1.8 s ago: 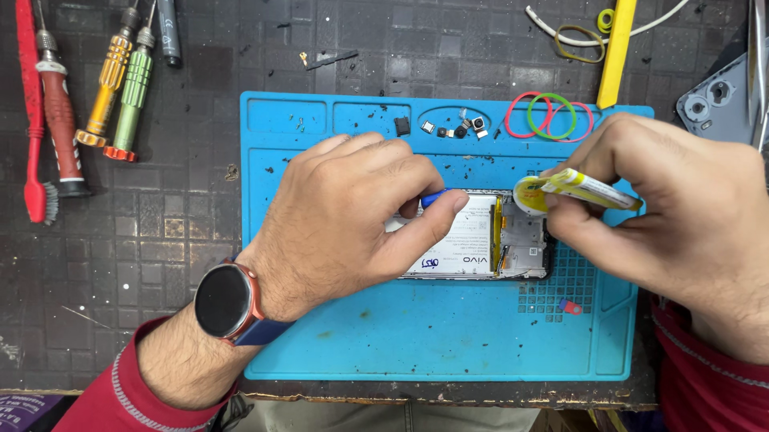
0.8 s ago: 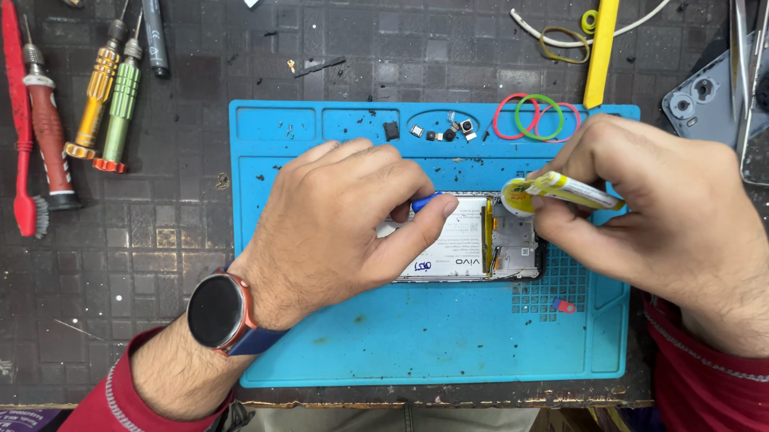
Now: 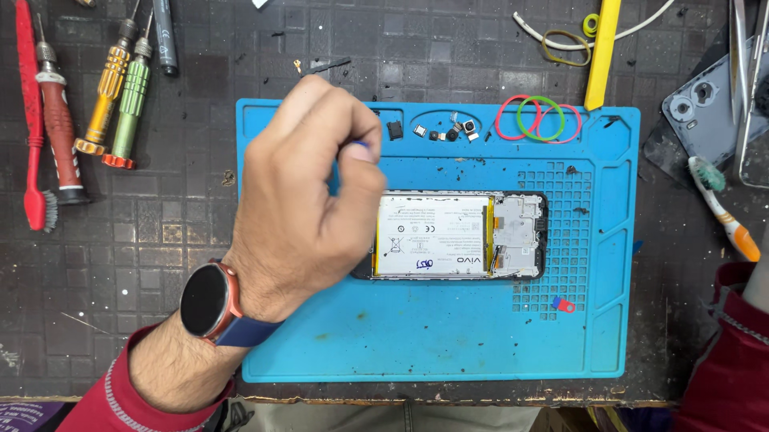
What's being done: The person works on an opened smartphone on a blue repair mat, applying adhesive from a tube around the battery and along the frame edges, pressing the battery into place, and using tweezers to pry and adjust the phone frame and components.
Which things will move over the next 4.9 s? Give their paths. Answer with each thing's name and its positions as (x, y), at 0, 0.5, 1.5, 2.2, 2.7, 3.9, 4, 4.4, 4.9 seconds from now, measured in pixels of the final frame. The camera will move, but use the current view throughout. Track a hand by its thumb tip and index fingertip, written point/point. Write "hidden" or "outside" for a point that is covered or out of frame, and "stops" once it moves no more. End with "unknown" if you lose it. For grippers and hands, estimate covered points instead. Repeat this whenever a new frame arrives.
yellow glue tube: (729, 91) (751, 77) (564, 159) (651, 148) (612, 171) (598, 203) (613, 200) (589, 214) (588, 217)
opened smartphone with white battery: (451, 235) (451, 235) (454, 235) (473, 245) (491, 262) (460, 248) stops
left hand: (364, 149)/(361, 151) (434, 289)/(406, 195) (424, 291)/(403, 208) (427, 297)/(422, 218) (442, 301)/(429, 246) (459, 277)/(419, 244) stops
right hand: (715, 111)/(744, 94) (663, 120)/(686, 89) (562, 177)/(576, 140) (648, 164)/(660, 127) (612, 178)/(631, 107) (580, 221)/(627, 143) (588, 212)/(630, 144) (574, 230)/(618, 163) (571, 236)/(614, 167)

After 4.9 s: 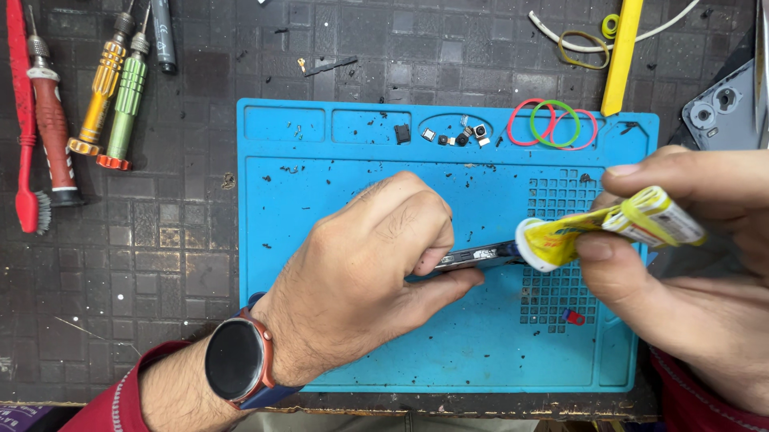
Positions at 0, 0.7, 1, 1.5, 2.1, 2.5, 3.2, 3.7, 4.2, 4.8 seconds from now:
yellow glue tube: (601, 228) (610, 220) (680, 205) (657, 304) (609, 302) (596, 307) (603, 304) (641, 245) (669, 235) (642, 227)
opened smartphone with white battery: (469, 259) (470, 260) (477, 239) (487, 237) (493, 244) (492, 244) (492, 242) (478, 237) (475, 231) (477, 228)
left hand: (464, 287)/(427, 252) (465, 290)/(428, 258) (462, 258)/(411, 251) (467, 260)/(422, 271) (462, 279)/(430, 295) (460, 278)/(429, 294) (465, 275)/(426, 295) (450, 256)/(406, 267) (428, 254)/(404, 256) (433, 252)/(406, 255)
right hand: (583, 247)/(631, 177) (599, 244)/(641, 170) (683, 220)/(682, 194) (607, 284)/(698, 281) (576, 297)/(670, 284) (569, 306)/(661, 297) (570, 298)/(654, 296) (659, 249)/(684, 206) (694, 245)/(680, 219) (639, 236)/(642, 211)

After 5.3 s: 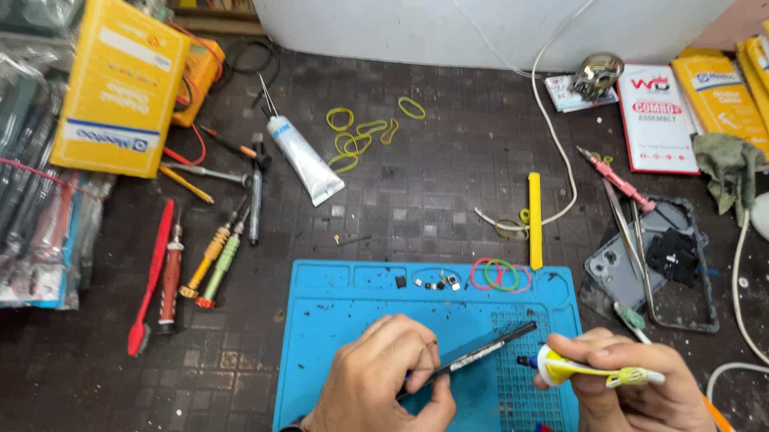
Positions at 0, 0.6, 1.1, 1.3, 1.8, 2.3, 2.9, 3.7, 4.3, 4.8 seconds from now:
yellow glue tube: (589, 370) (553, 397) (546, 404) (549, 408) (579, 381) (575, 379) (593, 366) (598, 393) (601, 411) (677, 309)
blue glue tube cap: hidden hidden hidden (414, 388) (412, 381) (411, 379) (410, 377) (408, 376) (411, 377) (391, 327)
opened smartphone with white battery: (469, 355) (474, 362) (476, 364) (476, 363) (477, 362) (476, 360) (473, 360) (475, 360) (476, 360) (458, 375)
left hand: (437, 377)/(405, 382) (443, 387)/(413, 387) (446, 390)/(413, 390) (446, 389)/(413, 389) (445, 386)/(409, 386) (444, 385)/(405, 386) (445, 384)/(409, 383) (444, 385)/(413, 380) (445, 386)/(409, 383) (438, 371)/(387, 346)
right hand: (587, 371)/(600, 352) (542, 393)/(562, 376) (535, 398)/(554, 378) (538, 403)/(560, 381) (566, 367)/(600, 354) (563, 363)/(599, 350) (578, 350)/(613, 353) (590, 373)/(618, 364) (602, 361)/(576, 336) (703, 338)/(660, 322)

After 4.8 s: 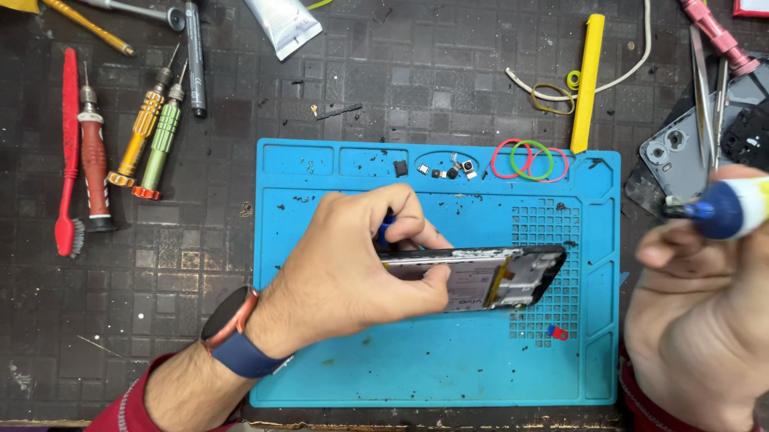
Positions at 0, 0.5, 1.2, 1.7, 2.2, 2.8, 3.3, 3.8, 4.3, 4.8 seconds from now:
yellow glue tube: (739, 206) (573, 271) (552, 277) (580, 282) (549, 289) (547, 288) (719, 183) (568, 258) (536, 261) (501, 272)
blue glue tube cap: (386, 226) (394, 235) (397, 251) (399, 249) (400, 250) (402, 249) (412, 253) (423, 256) (434, 259) (445, 277)
opened smartphone with white battery: (463, 278) (471, 291) (467, 296) (470, 297) (468, 298) (469, 298) (459, 279) stops
left hand: (440, 274)/(381, 247) (446, 287)/(385, 257) (453, 302)/(388, 276) (455, 301)/(387, 275) (456, 301)/(389, 277) (456, 301)/(392, 277) (437, 270)/(410, 254) (427, 255)/(435, 245) (430, 266)/(442, 217) (437, 274)/(445, 241)
right hand: (765, 241)/(709, 222) (574, 267)/(617, 237) (561, 270)/(599, 239) (584, 273)/(630, 246) (561, 276)/(608, 245) (564, 281)/(612, 257) (728, 212)/(704, 202) (571, 254)/(624, 251) (541, 254)/(588, 241) (504, 274)/(541, 260)

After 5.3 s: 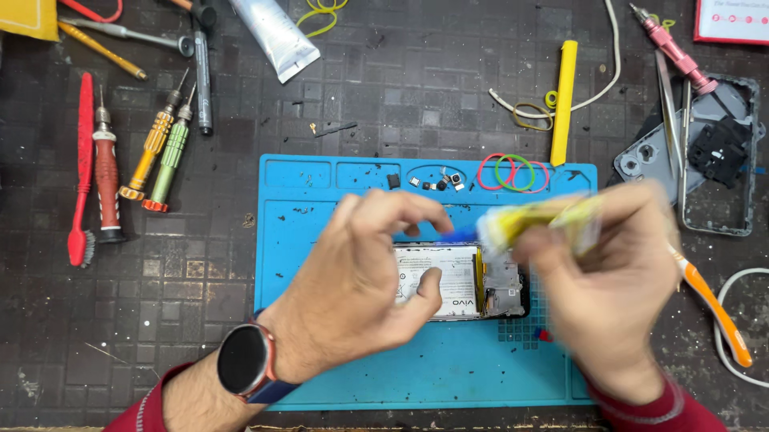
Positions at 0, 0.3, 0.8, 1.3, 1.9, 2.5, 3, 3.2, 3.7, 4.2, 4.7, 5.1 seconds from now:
yellow glue tube: (535, 223) (698, 41) (673, 58) stops
blue glue tube cap: (458, 235) (625, 35) (637, 23) stops
thin black flex cable strip: (335, 130) (335, 130) (335, 130) (336, 127) (338, 125) (467, 229) (474, 263) (474, 245) (436, 252) (481, 241) (482, 243) (519, 196)
left hand: (432, 275)/(412, 220) (306, 181)/(337, 196) (235, 107)/(236, 76) (330, 138)/(313, 115) (326, 132)/(316, 126) (440, 239)/(432, 222) (467, 287)/(463, 256) (461, 278)/(457, 257) (455, 269)/(446, 256) (456, 273)/(459, 236) (463, 315)/(460, 244) (426, 323)/(445, 223)
right hand: (535, 231)/(574, 226) (699, 59)/(718, 35) (701, 114)/(725, 83) (664, 132)/(689, 105) (653, 142)/(676, 127) (475, 261)/(505, 222) (492, 252)/(499, 226) (477, 261)/(506, 240) (475, 265)/(495, 243) (509, 248)/(508, 239) (511, 250)/(503, 249) (540, 205)/(533, 204)

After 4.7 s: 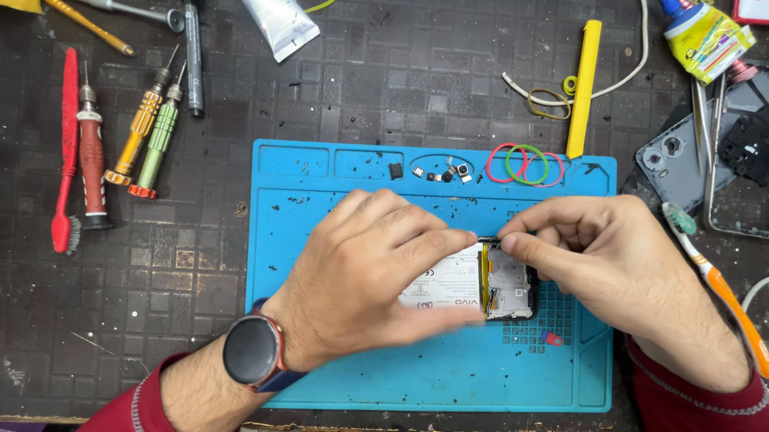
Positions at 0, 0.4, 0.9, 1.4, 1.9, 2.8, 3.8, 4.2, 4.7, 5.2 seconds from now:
opened smartphone with white battery: (448, 278) (444, 278) (435, 279) (437, 282) (439, 283) (437, 290) (436, 288) (437, 289) (440, 283) (442, 283)
thin black flex cable strip: (488, 239) (530, 190) (461, 232) (468, 239) (471, 241) (459, 242) (464, 243) (464, 245) (470, 241) (474, 243)
left hand: (465, 315)/(464, 240) (427, 321)/(449, 217) (445, 263)/(453, 212) (443, 257)/(441, 235) (441, 257)/(454, 240) (446, 266)/(445, 245) (447, 265)/(448, 240) (445, 261)/(445, 239) (451, 259)/(446, 245) (452, 253)/(444, 250)
right hand: (518, 247)/(510, 246) (552, 201)/(544, 199) (494, 242)/(492, 244) (497, 247)/(496, 252) (492, 272)/(494, 220) (470, 252)/(477, 242) (479, 264)/(500, 257) (478, 269)/(497, 260) (520, 259)/(528, 227) (496, 250)/(504, 241)

